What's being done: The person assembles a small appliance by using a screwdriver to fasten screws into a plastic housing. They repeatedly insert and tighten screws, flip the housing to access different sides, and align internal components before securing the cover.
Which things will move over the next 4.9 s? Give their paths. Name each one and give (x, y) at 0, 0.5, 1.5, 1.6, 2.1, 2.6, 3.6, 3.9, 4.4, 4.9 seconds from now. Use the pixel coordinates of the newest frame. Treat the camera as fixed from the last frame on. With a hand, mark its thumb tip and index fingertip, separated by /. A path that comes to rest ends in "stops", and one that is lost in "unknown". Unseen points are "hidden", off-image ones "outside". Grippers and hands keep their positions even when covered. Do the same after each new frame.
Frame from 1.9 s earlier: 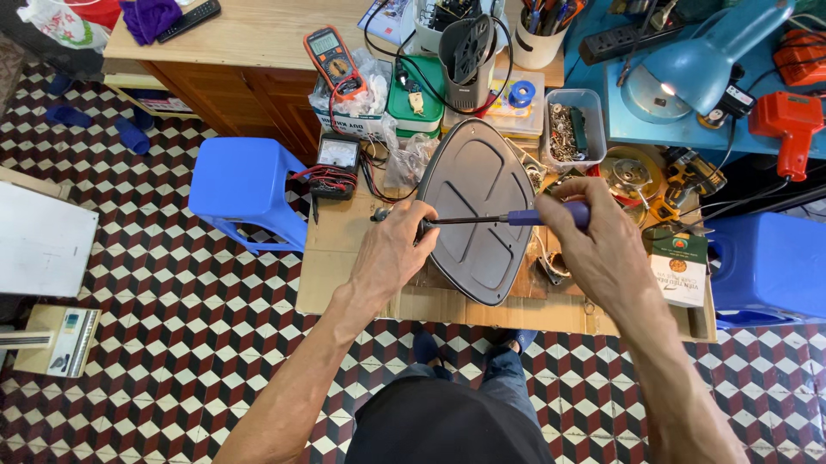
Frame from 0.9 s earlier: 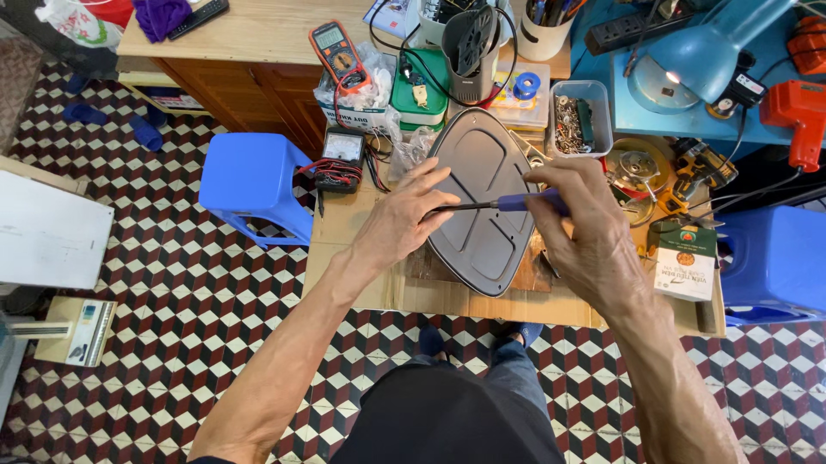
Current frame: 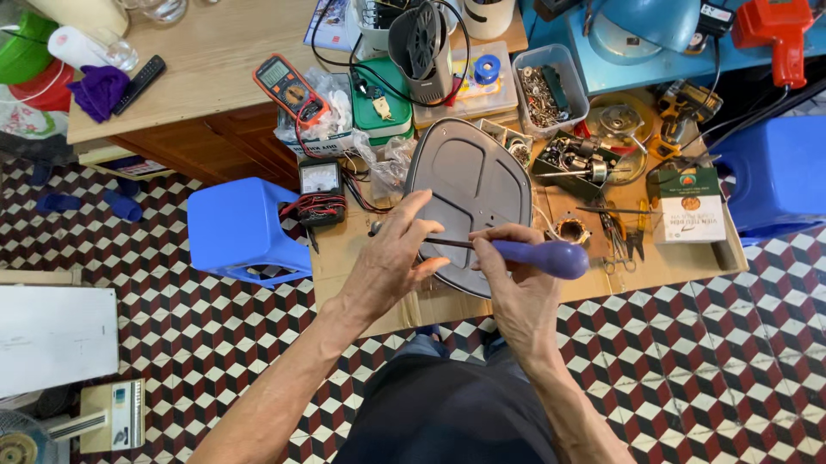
purple-handled screwdriver: (501, 249) (519, 264) (481, 245) (507, 238) (588, 223) (467, 104) (475, 82) (514, 114) (572, 239) (602, 247)
dark grey ribbed cover plate: (470, 206) (470, 209) (463, 197) (463, 196) (434, 216) (439, 230) (422, 227) (426, 211) (438, 209) (435, 206)
grey plastic appliance housing: (467, 206) (467, 209) (462, 196) (462, 195) (434, 215) (438, 229) (422, 226) (426, 210) (437, 208) (435, 205)
left hand: (442, 263)/(434, 231) (426, 245)/(419, 242) (446, 242)/(425, 192) (437, 232)/(409, 180) (379, 236)/(351, 217) (384, 244)/(352, 235) (362, 248)/(352, 241) (366, 231)/(355, 225) (392, 218)/(363, 217) (392, 213)/(364, 210)
right hand: (479, 246)/(489, 230) (505, 268)/(518, 253) (468, 224)/(467, 222) (496, 219)/(495, 220) (579, 209)/(577, 208) (446, 102)/(446, 105) (457, 66)/(453, 68) (497, 107)/(494, 103) (558, 234)/(553, 232) (586, 241)/(582, 239)

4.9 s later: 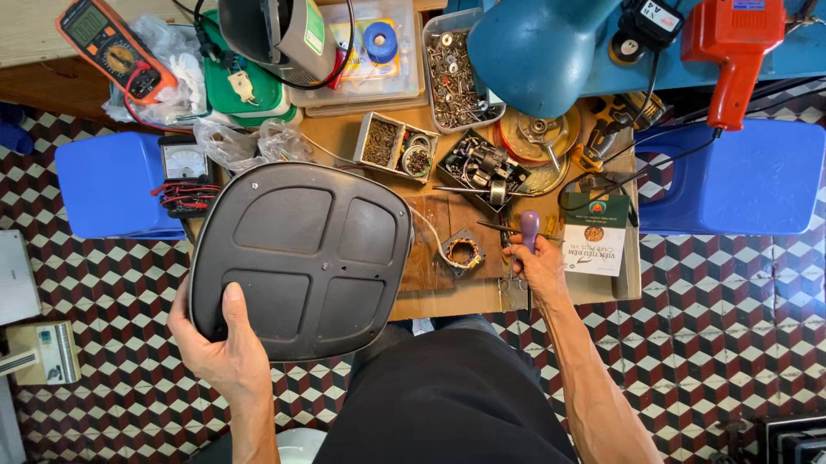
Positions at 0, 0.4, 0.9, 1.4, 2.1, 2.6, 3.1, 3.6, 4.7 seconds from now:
purple-handled screwdriver: (529, 254) (537, 273) (544, 252) (513, 257) (557, 201) (560, 193) (569, 216) (438, 205) (475, 217)
dark grey ribbed cover plate: (302, 260) (298, 262) (296, 261) (293, 263) (290, 260) (288, 258) (289, 269) (296, 281) (300, 267)
grey plastic appliance housing: (302, 259) (298, 260) (296, 260) (293, 262) (290, 259) (288, 257) (289, 267) (296, 280) (300, 265)
left hand: (231, 291)/(199, 280) (224, 294)/(197, 286) (223, 294)/(196, 281) (220, 293)/(195, 285) (218, 289)/(195, 285) (215, 286)/(189, 284) (211, 290)/(166, 279) (228, 266)/(212, 247) (205, 247)/(194, 220)
right hand: (512, 247)/(511, 240) (524, 261)/(524, 255) (528, 244)/(532, 238) (500, 249)/(503, 244) (546, 187)/(550, 184) (550, 179)/(550, 181) (562, 186)/(559, 194) (441, 200)/(465, 175) (497, 214)/(509, 212)

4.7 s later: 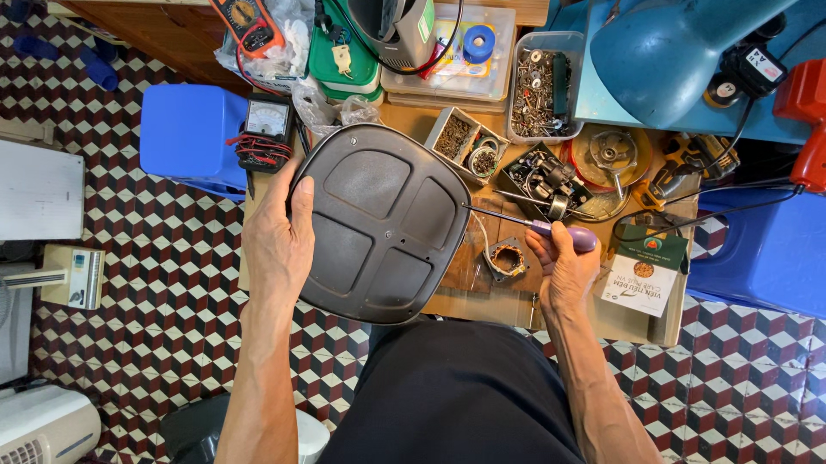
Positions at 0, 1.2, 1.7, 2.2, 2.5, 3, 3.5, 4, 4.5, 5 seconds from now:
purple-handled screwdriver: (536, 226) (525, 226) (520, 230) (522, 222) (519, 232) (516, 224) (508, 217) (513, 212) (531, 206) (528, 195)
left hand: (305, 182)/(298, 158) (300, 189)/(297, 168) (299, 185)/(294, 163) (296, 186)/(295, 161) (297, 185)/(293, 163) (294, 183)/(291, 162) (293, 178)/(295, 158) (295, 172)/(303, 151) (356, 154)/(338, 103) (479, 207)/(490, 205)
right hand: (559, 226)/(570, 228) (543, 234)/(565, 226) (537, 233)/(548, 248) (554, 212)/(542, 250) (550, 225)/(544, 263) (531, 234)/(539, 214) (516, 228)/(528, 200) (529, 226)/(534, 204) (543, 203)/(564, 186) (542, 191)/(553, 180)

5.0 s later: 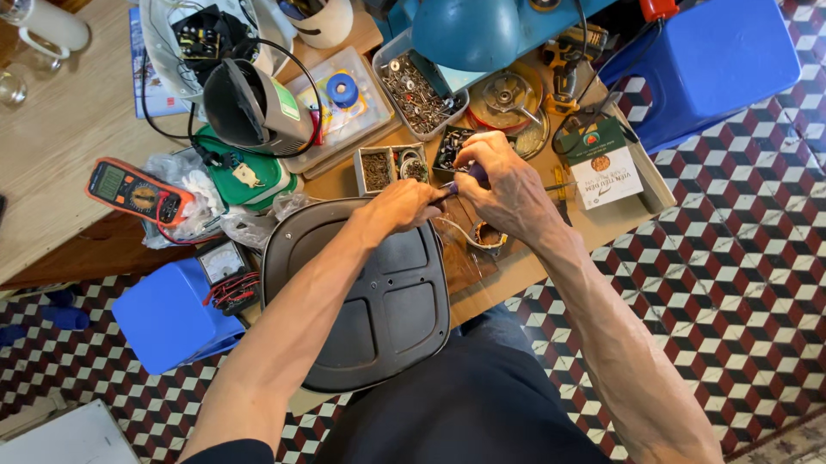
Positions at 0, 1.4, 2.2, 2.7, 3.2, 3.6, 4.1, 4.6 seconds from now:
purple-handled screwdriver: (453, 187) (477, 184) (528, 262) (528, 333) (523, 272) (554, 227) (590, 140) (599, 217)
dark grey ribbed cover plate: (356, 294) (353, 296) (359, 291) (364, 278) (373, 274) stops
grey plastic appliance housing: (356, 293) (353, 295) (359, 290) (364, 277) (372, 273) stops
left hand: (436, 215)/(443, 207) (423, 218)/(424, 205) (434, 219)/(422, 206) (462, 204)/(445, 193) (428, 208)/(427, 201) (543, 236)/(540, 231) (549, 205)/(515, 183) (346, 368)/(309, 374)
right hand: (460, 176)/(463, 162) (490, 160)/(493, 154) (569, 261)/(563, 260) (564, 333)/(558, 329) (539, 315)/(517, 285) (553, 237)/(537, 238) (575, 134)/(572, 136) (565, 220)/(558, 214)

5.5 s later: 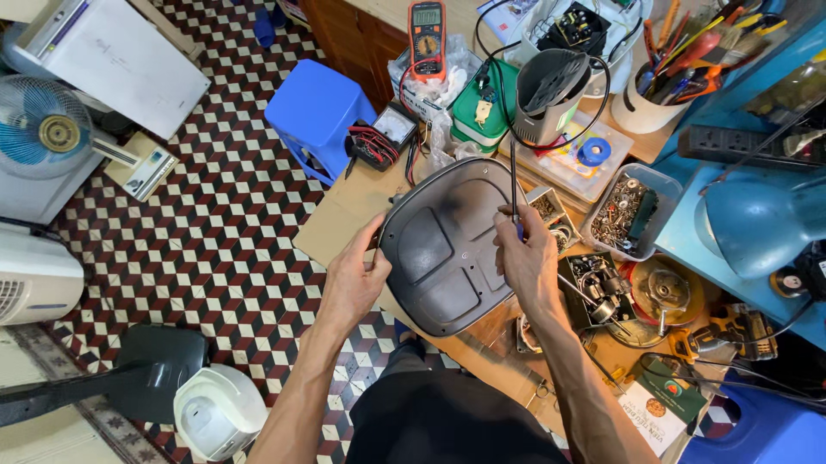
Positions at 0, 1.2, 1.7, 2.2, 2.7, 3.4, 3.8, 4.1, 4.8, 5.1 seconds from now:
purple-handled screwdriver: (516, 213) (500, 294) (529, 234) (537, 213) (498, 223) (462, 197) (453, 188) (506, 214) (503, 156) (477, 111)
dark grey ribbed cover plate: (454, 246) (470, 226) (461, 246) (466, 247) (458, 247) (460, 247) (458, 249) (459, 246) (460, 251) (460, 254)
grey plastic appliance housing: (454, 245) (470, 225) (462, 246) (467, 246) (460, 246) (462, 246) (460, 248) (461, 245) (465, 250) (465, 251)
left hand: (385, 250)/(385, 212) (390, 237)/(393, 207) (440, 211)/(430, 167) (487, 182)/(488, 143) (448, 173)/(448, 158) (440, 166)/(449, 156) (438, 162)/(444, 156) (436, 165)/(439, 163) (433, 162)/(435, 171) (429, 176)/(430, 162)
right hand: (498, 217)/(498, 213) (499, 291)/(510, 282) (523, 231)/(526, 219) (530, 213)/(530, 210) (483, 221)/(493, 216) (472, 205)/(445, 171) (470, 194)/(448, 169) (489, 223)/(493, 211) (481, 187)/(484, 175) (459, 146)/(458, 143)

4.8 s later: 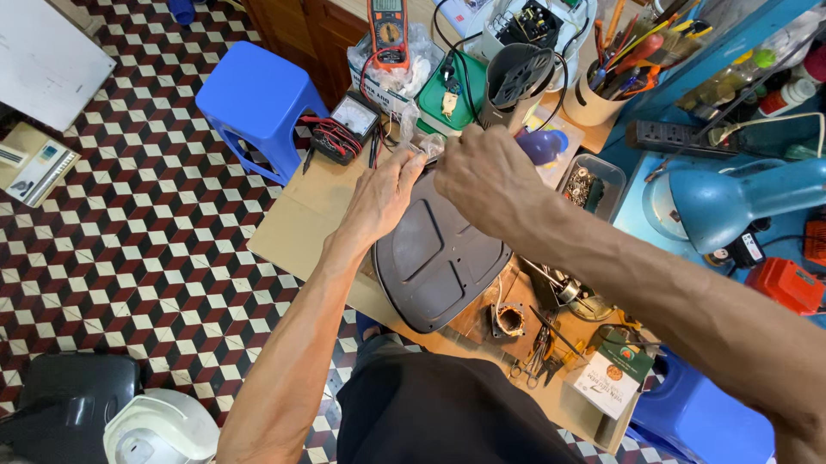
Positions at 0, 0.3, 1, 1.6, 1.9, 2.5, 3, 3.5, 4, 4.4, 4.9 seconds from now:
purple-handled screwdriver: (490, 152) (470, 109) (553, 170) (657, 216) (725, 272) (734, 324) (737, 364) (761, 436) (675, 389) (658, 383) (669, 389)
dark grey ribbed cover plate: (439, 245) (442, 248) (449, 252) (532, 286) (579, 327) (590, 347) (604, 376) (623, 442) (630, 421) (609, 409) (603, 396)
grey plastic appliance housing: (438, 244) (441, 245) (434, 214) stops
left hand: (419, 159)/(415, 168) (420, 173)/(415, 159) (429, 223)/(417, 223) (497, 236)/(490, 237) (549, 251)/(542, 256) (575, 262)/(568, 270) (581, 270)/(578, 282) (654, 322)/(654, 332) (629, 350)/(645, 342) (620, 341)/(638, 327) (620, 347)/(624, 340)
right hand: (470, 181)/(471, 170) (454, 142)/(451, 139) (509, 164)/(498, 157) (599, 222)/(583, 213) (667, 270)/(646, 259) (684, 310)/(670, 301) (693, 345)/(667, 320) (728, 395)/(713, 388) (673, 357)/(656, 351) (646, 349)/(644, 344) (663, 355)/(646, 352)

